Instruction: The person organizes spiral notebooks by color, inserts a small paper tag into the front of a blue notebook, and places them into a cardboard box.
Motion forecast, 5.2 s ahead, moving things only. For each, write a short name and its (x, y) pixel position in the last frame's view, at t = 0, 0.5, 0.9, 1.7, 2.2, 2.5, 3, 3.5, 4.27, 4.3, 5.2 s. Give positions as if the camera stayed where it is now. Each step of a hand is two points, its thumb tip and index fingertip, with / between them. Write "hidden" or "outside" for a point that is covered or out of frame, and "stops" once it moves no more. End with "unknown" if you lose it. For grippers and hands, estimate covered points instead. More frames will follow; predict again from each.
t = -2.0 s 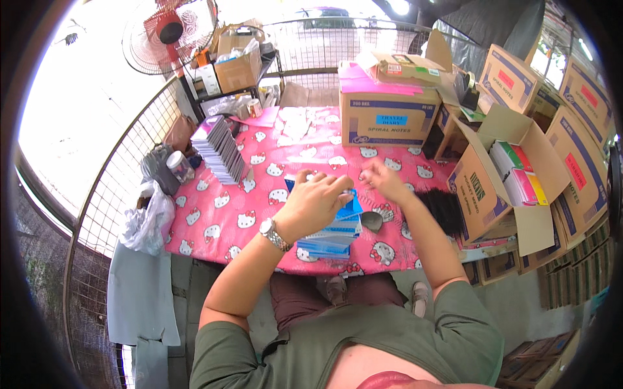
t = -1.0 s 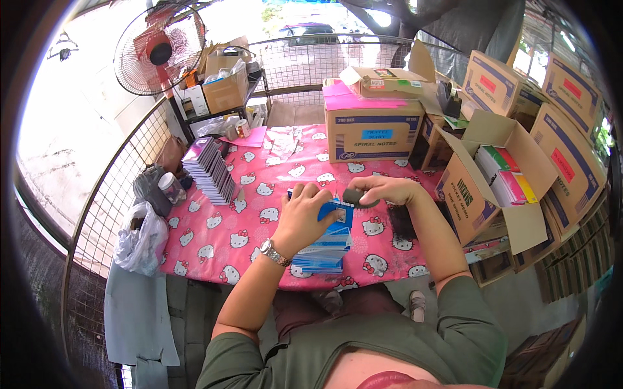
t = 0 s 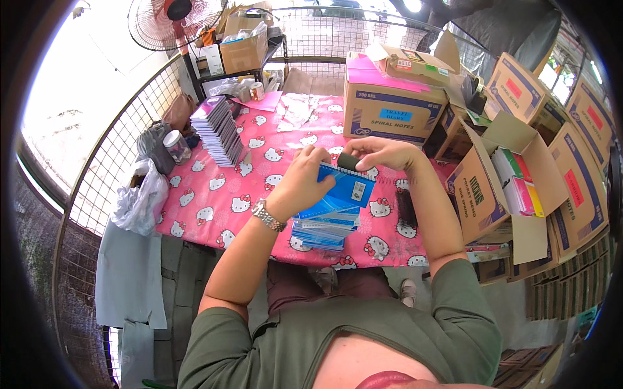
blue spiral notebook: (337, 192) (333, 194) (333, 191) (326, 169) (322, 167) (327, 166) (320, 164) (317, 166) (261, 166) (254, 175) (277, 213)
blue spiral notebook: hidden hidden hidden (346, 184) (346, 184) (346, 184) (346, 184) (346, 184) (346, 184) (346, 184) (376, 182)
dark green rubber pad: (349, 161) (354, 147) (353, 158) (383, 192) stops
blue-handled pliers: hidden hidden hidden hidden (382, 184) (332, 186) (332, 183) (323, 190) (366, 188) (372, 189) (384, 234)
black spiral coil: (365, 177) (353, 177) (344, 173) (317, 161) (314, 157) (320, 157) (313, 152) (311, 158) (251, 162) (240, 169) hidden
left hand: (331, 179)/(325, 161) (325, 178)/(321, 163) (319, 175)/(311, 164) (305, 177)/(295, 180) (304, 172)/(298, 174) (302, 174)/(298, 173) (306, 173)/(297, 179) (298, 178)/(298, 179) (249, 188)/(245, 179) (242, 189)/(239, 183) (322, 213)/(332, 202)
right hand: (377, 146)/(347, 150) (374, 139)/(341, 148) (349, 164)/(350, 161) (342, 224)/(340, 212) (376, 193)/(383, 171) (332, 203)/(334, 173) (334, 199)/(336, 169) (327, 206)/(326, 177) (359, 203)/(365, 183) (366, 200)/(374, 181) (407, 200)/(406, 202)

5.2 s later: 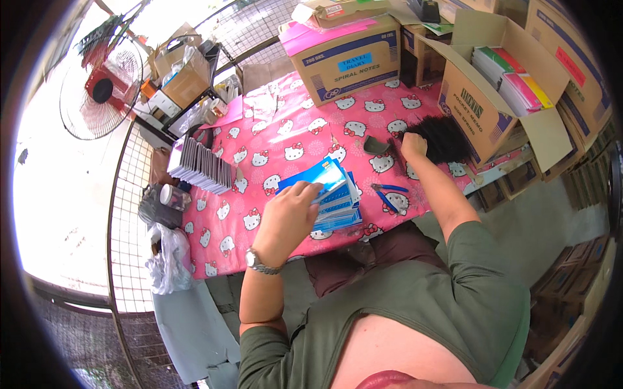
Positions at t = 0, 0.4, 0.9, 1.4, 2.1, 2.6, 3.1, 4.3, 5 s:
blue spiral notebook: (270, 225) (299, 244) stops
blue spiral notebook: (313, 182) (324, 175) (314, 180) (329, 174) (329, 176) (324, 182) (322, 182) stops
dark green rubber pad: (376, 146) (376, 146) hidden hidden hidden (322, 146) (311, 151) (361, 169) (377, 167)
black spiral coil: hidden hidden (334, 156) (350, 156) (373, 168) (355, 160) (347, 165) (341, 149) (333, 149)
left hand: (313, 206)/(318, 190) (304, 178)/(297, 165) (310, 174)/(302, 170) (322, 175)/(316, 159) (315, 180)/(311, 170) (309, 178)/(293, 170) (312, 180)/(289, 168) (296, 176)/(288, 174) (291, 173)/(286, 175)
right hand: (406, 140)/(406, 141) (405, 137)/(403, 134) (336, 163)/(327, 156) (339, 167)/(324, 140) (362, 147)/(371, 138) (343, 146)/(303, 151) (324, 143)/(295, 150) (353, 170)/(359, 165) (307, 166)/(307, 154)

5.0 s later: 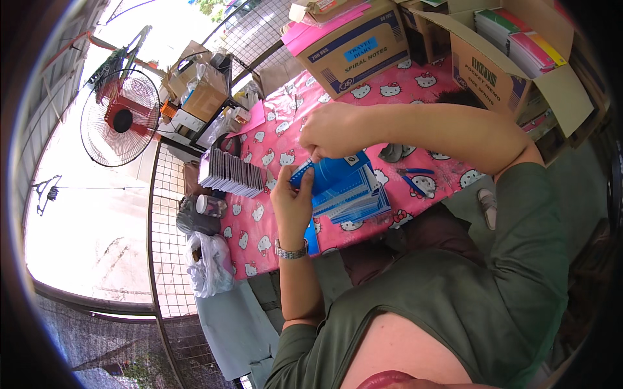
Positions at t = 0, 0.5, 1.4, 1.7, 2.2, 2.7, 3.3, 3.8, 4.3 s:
blue spiral notebook: (333, 170) (329, 170) (334, 170) (328, 170) (313, 154) (316, 156) (269, 220) (313, 236) (313, 236)
dark green rubber pad: (391, 153) (381, 157) (308, 140) (324, 139) (379, 153) stops
blue-handled pliers: (413, 178) (413, 178) (413, 178) (413, 178) (409, 182) (307, 192) (394, 162) (409, 186) (409, 186)
black spiral coil: (347, 141) (341, 142) (342, 152) (325, 153) (303, 139) (311, 146) hidden hidden hidden
left hand: (309, 170)/(304, 172) (306, 175)/(302, 177) (313, 169)/(303, 164) (307, 168)/(299, 165) (292, 169)/(294, 174) (296, 179)/(295, 169) (262, 211)/(263, 209) (297, 190)/(292, 176) (320, 178)/(324, 166)
right hand: (321, 161)/(320, 149) (380, 171)/(382, 148) (300, 131)/(296, 147) (323, 144)/(330, 141) (409, 195)/(411, 171) (333, 209)/(314, 176) (395, 173)/(392, 155) (423, 130)/(424, 127) (398, 124)/(393, 113)

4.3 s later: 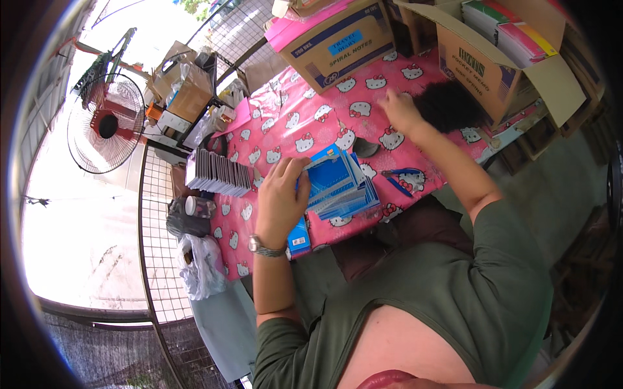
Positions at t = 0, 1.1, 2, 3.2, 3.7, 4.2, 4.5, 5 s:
dark green rubber pad: (365, 148) hidden hidden (323, 135) (312, 135) (367, 135) (374, 144) (374, 144)
black spiral coil: hidden (339, 150) (367, 153) (351, 149) (347, 145) (348, 138) (346, 140) (308, 156)
left hand: (304, 177)/(307, 166) (314, 164)/(308, 154) (320, 165)/(314, 156) (320, 160)/(306, 156) (309, 167)/(291, 162) (308, 166)/(292, 159) (306, 166)/(291, 159) (303, 168)/(290, 162)
right hand: (382, 118)/(377, 107) (333, 154)/(316, 142) (349, 143)/(356, 132) (315, 133)/(309, 144) (303, 134)/(297, 144) (360, 146)/(362, 120) (316, 134)/(323, 125) (317, 161)/(313, 144)

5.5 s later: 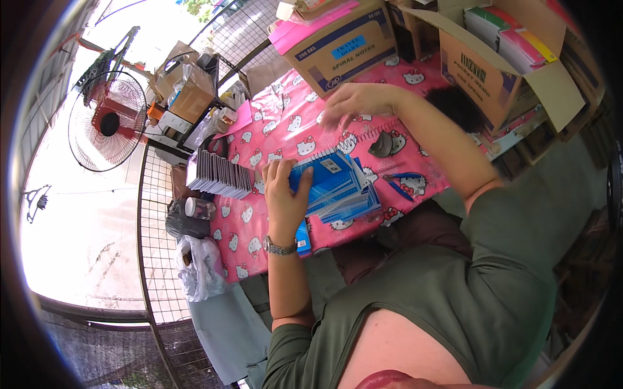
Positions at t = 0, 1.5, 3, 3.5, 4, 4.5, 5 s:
blue spiral notebook: (319, 174) (319, 173) (322, 165) (323, 157) (318, 156) (314, 154) (256, 208)
dark green rubber pad: (382, 145) (301, 134) (297, 134) (356, 118) (376, 140) stops
blue-handled pliers: (399, 182) (399, 182) (399, 182) (399, 182) (395, 184) (290, 198) (365, 144)
black spiral coil: (346, 143) (338, 152) (328, 142) (319, 139) (307, 140) (307, 146) hidden
left hand: (309, 171)/(297, 162) (305, 169)/(296, 163) (301, 166)/(294, 163) (294, 157)/(291, 156) (291, 160)/(294, 163) (295, 177)/(288, 170) (249, 206)/(245, 201)
right hand: (335, 132)/(340, 133) (298, 131)/(290, 142) (299, 124)/(285, 136) (348, 128)/(354, 116) (400, 188)/(404, 175) (332, 203)/(318, 172) (380, 160)/(376, 135)

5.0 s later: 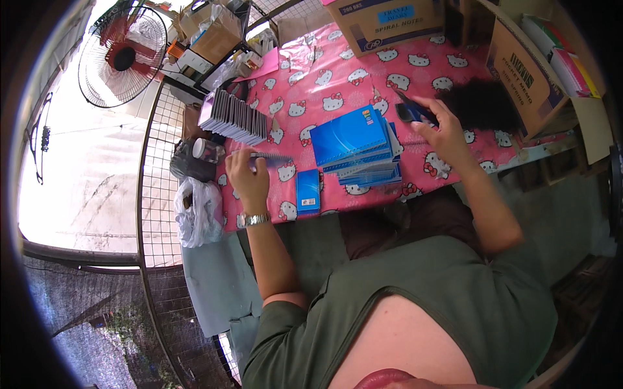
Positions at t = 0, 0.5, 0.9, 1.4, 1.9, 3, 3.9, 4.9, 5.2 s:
blue spiral notebook: (270, 159) (300, 179) (307, 190) (334, 194) stops
dark green rubber pad: (404, 113) (404, 113) (404, 113) (404, 113) (404, 113) (404, 113) (388, 85) (366, 76) (357, 89)
blue-handled pliers: (416, 109) (420, 164) stops
black spiral coil: hidden hidden hidden (398, 88) (391, 110) (415, 133) (413, 124) (392, 107) (384, 110)
left hand: (261, 157)/(258, 150) (287, 191)/(285, 184) (298, 204)/(292, 199) (359, 160)/(362, 144) (352, 125)/(348, 113) (362, 128)/(360, 114) (368, 124)/(351, 111) (344, 119)/(331, 111) (345, 121)/(332, 111)
right hand: (413, 133)/(412, 106) (421, 162)/(423, 148) (419, 141)/(420, 133) (414, 100)/(404, 86) (390, 113)/(380, 101) (388, 74)/(383, 71) (383, 94)/(364, 96) (362, 85)/(344, 88) (357, 79)/(339, 89)

